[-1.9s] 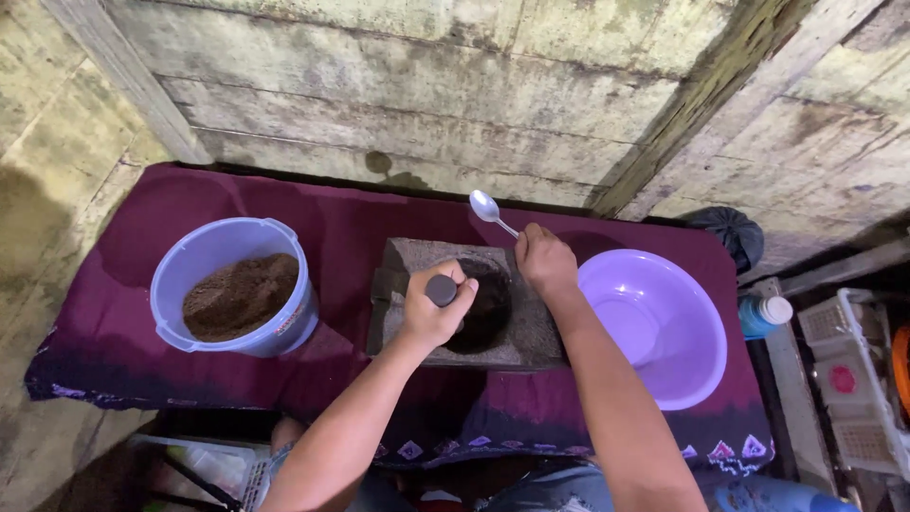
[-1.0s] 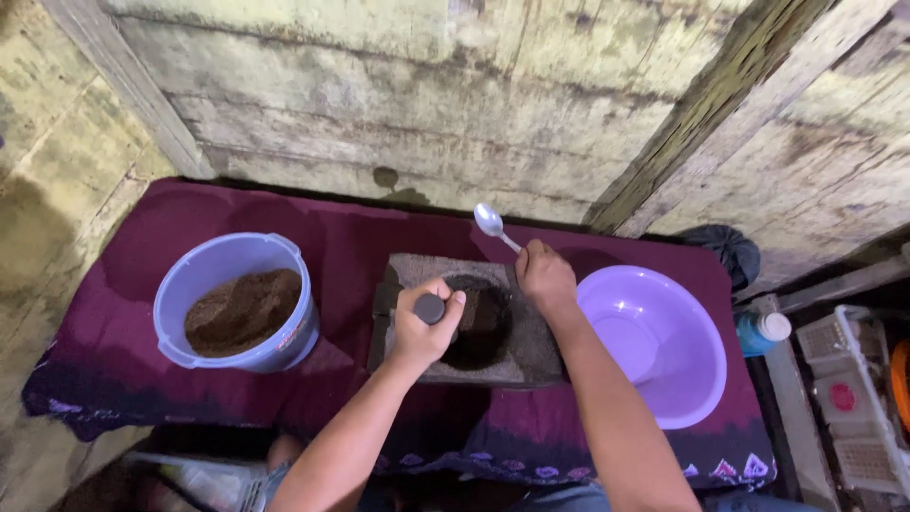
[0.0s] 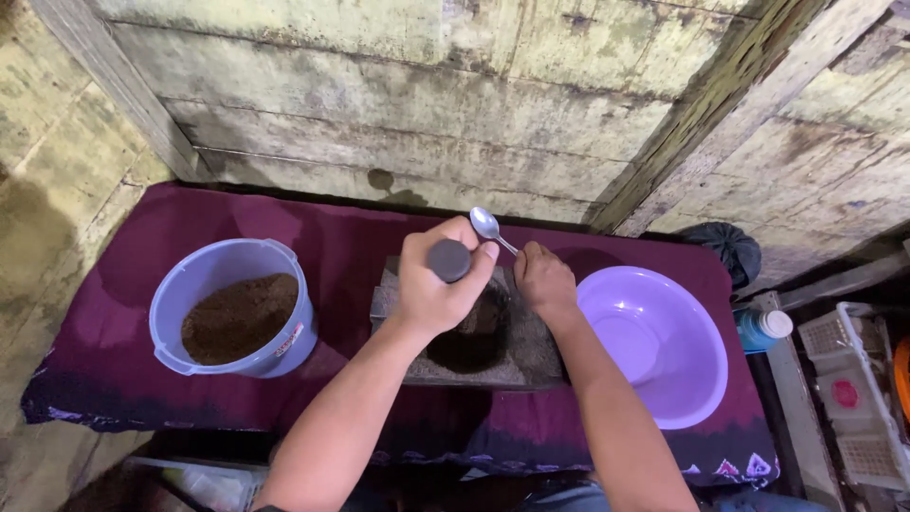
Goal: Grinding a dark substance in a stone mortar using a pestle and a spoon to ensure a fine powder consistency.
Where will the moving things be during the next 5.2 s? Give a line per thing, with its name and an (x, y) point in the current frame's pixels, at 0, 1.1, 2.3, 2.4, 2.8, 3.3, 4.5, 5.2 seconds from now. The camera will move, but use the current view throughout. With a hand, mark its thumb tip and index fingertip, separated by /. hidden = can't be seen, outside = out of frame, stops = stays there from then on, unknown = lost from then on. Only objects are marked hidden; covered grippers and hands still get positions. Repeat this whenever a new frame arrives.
dark pestle: (449, 265) (473, 295) (454, 315) (440, 322) (432, 316) (428, 301) (435, 277) (432, 278)
metal spoon: (498, 238) (499, 237) (499, 237) (499, 238) (500, 236) (499, 237) (486, 324) (469, 298)
left hand: (493, 245)/(472, 272) (506, 280)/(484, 305) (486, 296)/(470, 320) (473, 299)/(458, 329) (460, 300)/(448, 321) (466, 274)/(441, 309) (457, 258)/(447, 278) (454, 258)/(443, 279)
right hand: (518, 255)/(528, 263) (520, 256)/(530, 263) (521, 255)/(530, 265) (520, 256)/(530, 265) (522, 254)/(531, 264) (522, 256)/(531, 264) (514, 334)/(515, 351) (485, 297)/(484, 297)

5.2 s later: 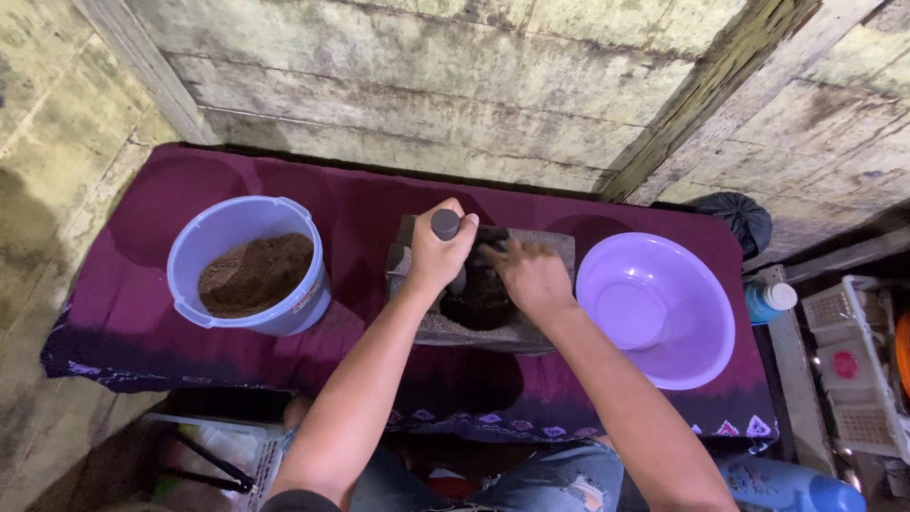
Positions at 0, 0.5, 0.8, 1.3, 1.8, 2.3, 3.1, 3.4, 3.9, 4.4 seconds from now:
metal spoon: (483, 259) (500, 292) (494, 282) (491, 304) (501, 257) (497, 293) (501, 283) (488, 299) (500, 259) (499, 262)
right hand: (499, 257)/(498, 258) (520, 292)/(529, 310) (537, 296)/(512, 285) (531, 314)/(510, 314) (528, 275)/(528, 291) (534, 303)/(514, 301) (530, 292)/(519, 292) (521, 313)/(498, 309) (534, 275)/(510, 261) (537, 281)/(525, 284)

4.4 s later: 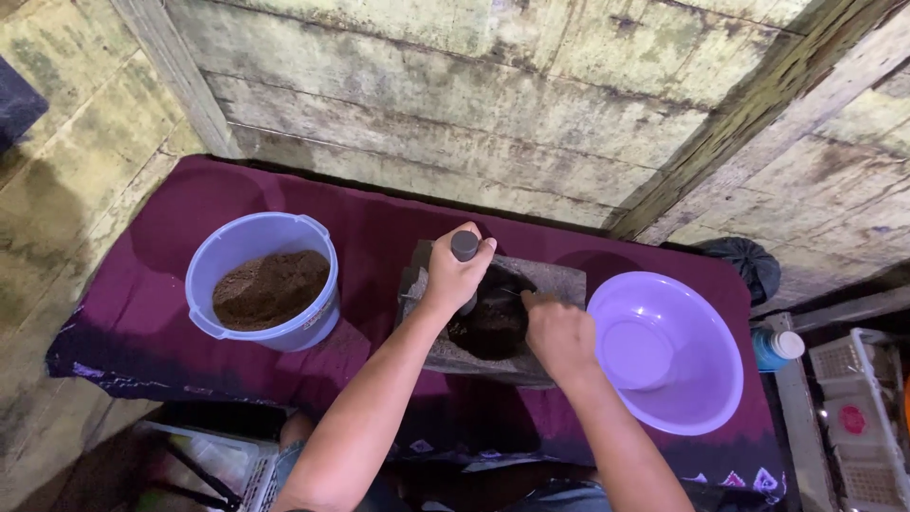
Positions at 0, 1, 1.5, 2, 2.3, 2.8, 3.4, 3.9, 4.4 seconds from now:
dark pestle: (465, 255) (471, 244) (469, 275) (459, 298) (450, 308) (453, 315) (451, 305) (469, 301) (537, 299)
metal spoon: (509, 293) (539, 230) stops
left hand: (487, 242)/(479, 260) (496, 226)/(486, 249) (496, 265)/(483, 286) (490, 282)/(475, 308) (473, 287)/(464, 315) (477, 291)/(475, 292) (471, 278)/(471, 308) (498, 270)/(486, 314) (574, 282)/(545, 308)
right hand: (545, 315)/(533, 317) (557, 259)/(559, 261) stops

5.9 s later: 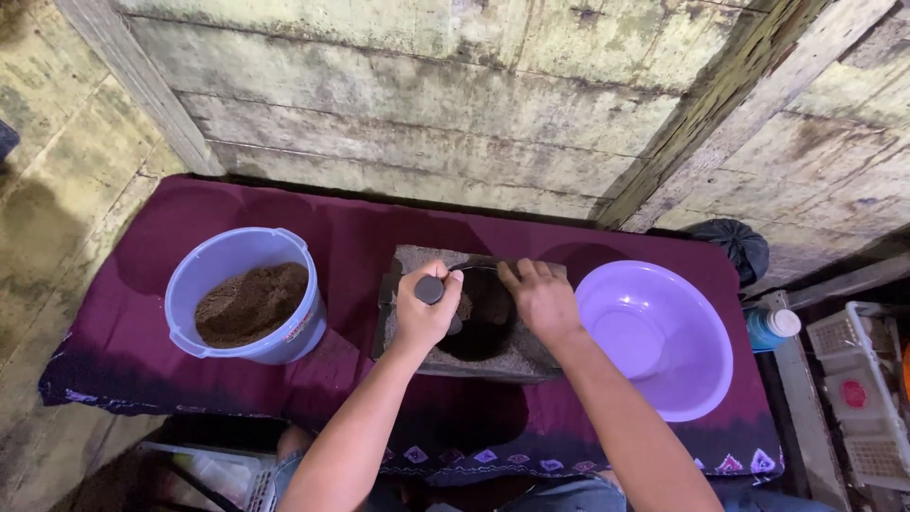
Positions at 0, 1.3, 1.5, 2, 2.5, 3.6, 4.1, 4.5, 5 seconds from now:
dark pestle: (434, 296) (429, 284) (432, 275) (482, 275) (479, 272) (436, 306) (432, 291) (424, 293) (412, 301)
metal spoon: (479, 265) (488, 237) (490, 244) (494, 244) (508, 248) (492, 244) (555, 233) (517, 279) (493, 245)
left hand: (456, 272)/(445, 301) (449, 261)/(442, 288) (448, 252)/(445, 279) (506, 267)/(496, 283) (515, 257)/(500, 282) (464, 278)/(445, 313) (457, 273)/(445, 295) (447, 270)/(434, 291) (429, 271)/(415, 297)
right hand: (516, 280)/(505, 273) (528, 258)/(526, 257) (530, 267)/(527, 261) (530, 268)/(526, 261) (521, 264)/(524, 261) (529, 264)/(525, 260) (555, 272)/(565, 265) (534, 337)/(549, 290) (511, 261)/(524, 254)

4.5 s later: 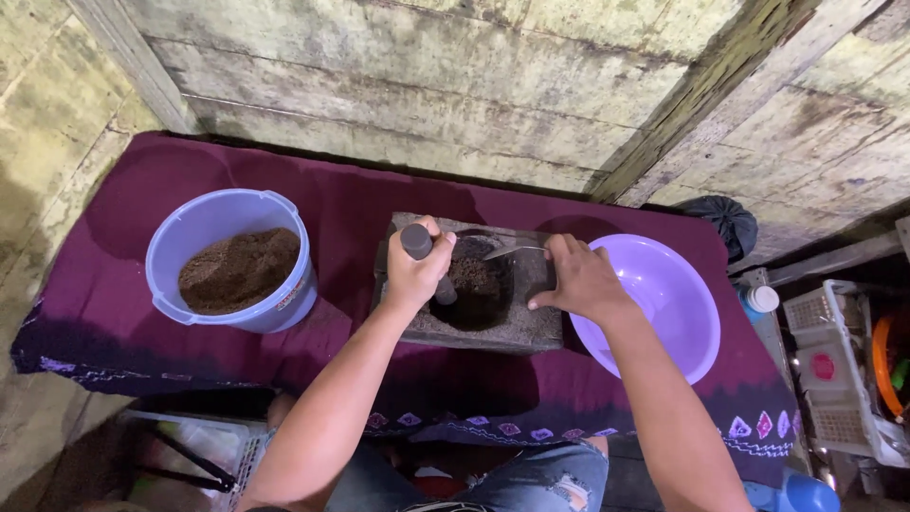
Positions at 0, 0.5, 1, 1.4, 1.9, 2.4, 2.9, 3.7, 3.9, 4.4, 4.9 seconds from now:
dark pestle: (427, 259) (414, 268) (434, 257) (427, 287) (422, 284) (421, 282) (425, 271) (461, 250) (436, 269) (429, 286) (443, 283)
metal spoon: (518, 249) (493, 213) (506, 209) (497, 213) (467, 236) (480, 243) (494, 206) stops
left hand: (451, 236)/(437, 258) (431, 237)/(417, 263) (471, 229)/(452, 266) (445, 262)/(430, 296) (440, 258)/(427, 289) (439, 257)/(426, 286) (444, 243)/(429, 273) (495, 233)/(474, 262) (478, 247)/(452, 280) (470, 264)/(445, 301) (469, 259)/(456, 287)
right hand: (533, 307)/(550, 260) (512, 230)/(524, 223) (531, 224)/(535, 227) (524, 223)/(525, 216) (506, 240)/(486, 231) (518, 256)/(504, 248) (532, 225)/(523, 213) (532, 226)/(528, 222) stops

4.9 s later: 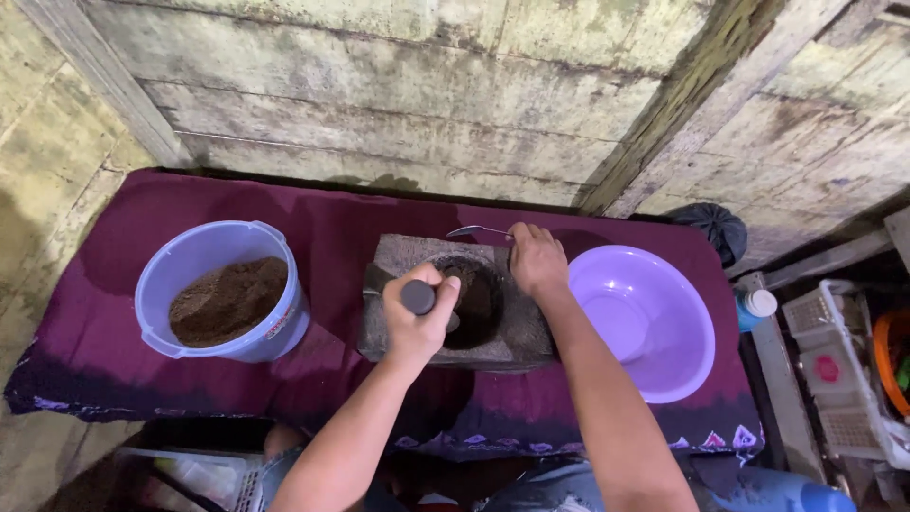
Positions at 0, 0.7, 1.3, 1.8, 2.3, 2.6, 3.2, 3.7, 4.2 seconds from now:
dark pestle: (425, 303) (400, 280) (427, 274) (435, 296) (419, 301) (413, 290) (430, 266) stops
metal spoon: (479, 228) (477, 231) (478, 230) (480, 231) (479, 230) (480, 230) (489, 235) (480, 301) (476, 301)
left hand: (450, 278)/(439, 307) (427, 245)/(416, 286) (457, 248)/(443, 283) (462, 278)/(452, 304) (446, 285)/(434, 306) (440, 261)/(422, 295) (453, 251)/(441, 272) stops
right hand: (517, 244)/(513, 237) (513, 242)/(511, 238) (513, 244)/(512, 240) (514, 243)/(513, 243) (512, 242)/(514, 242) (513, 244)/(515, 242) (531, 249)/(526, 246) (509, 320)/(508, 321) (511, 307)/(505, 315)

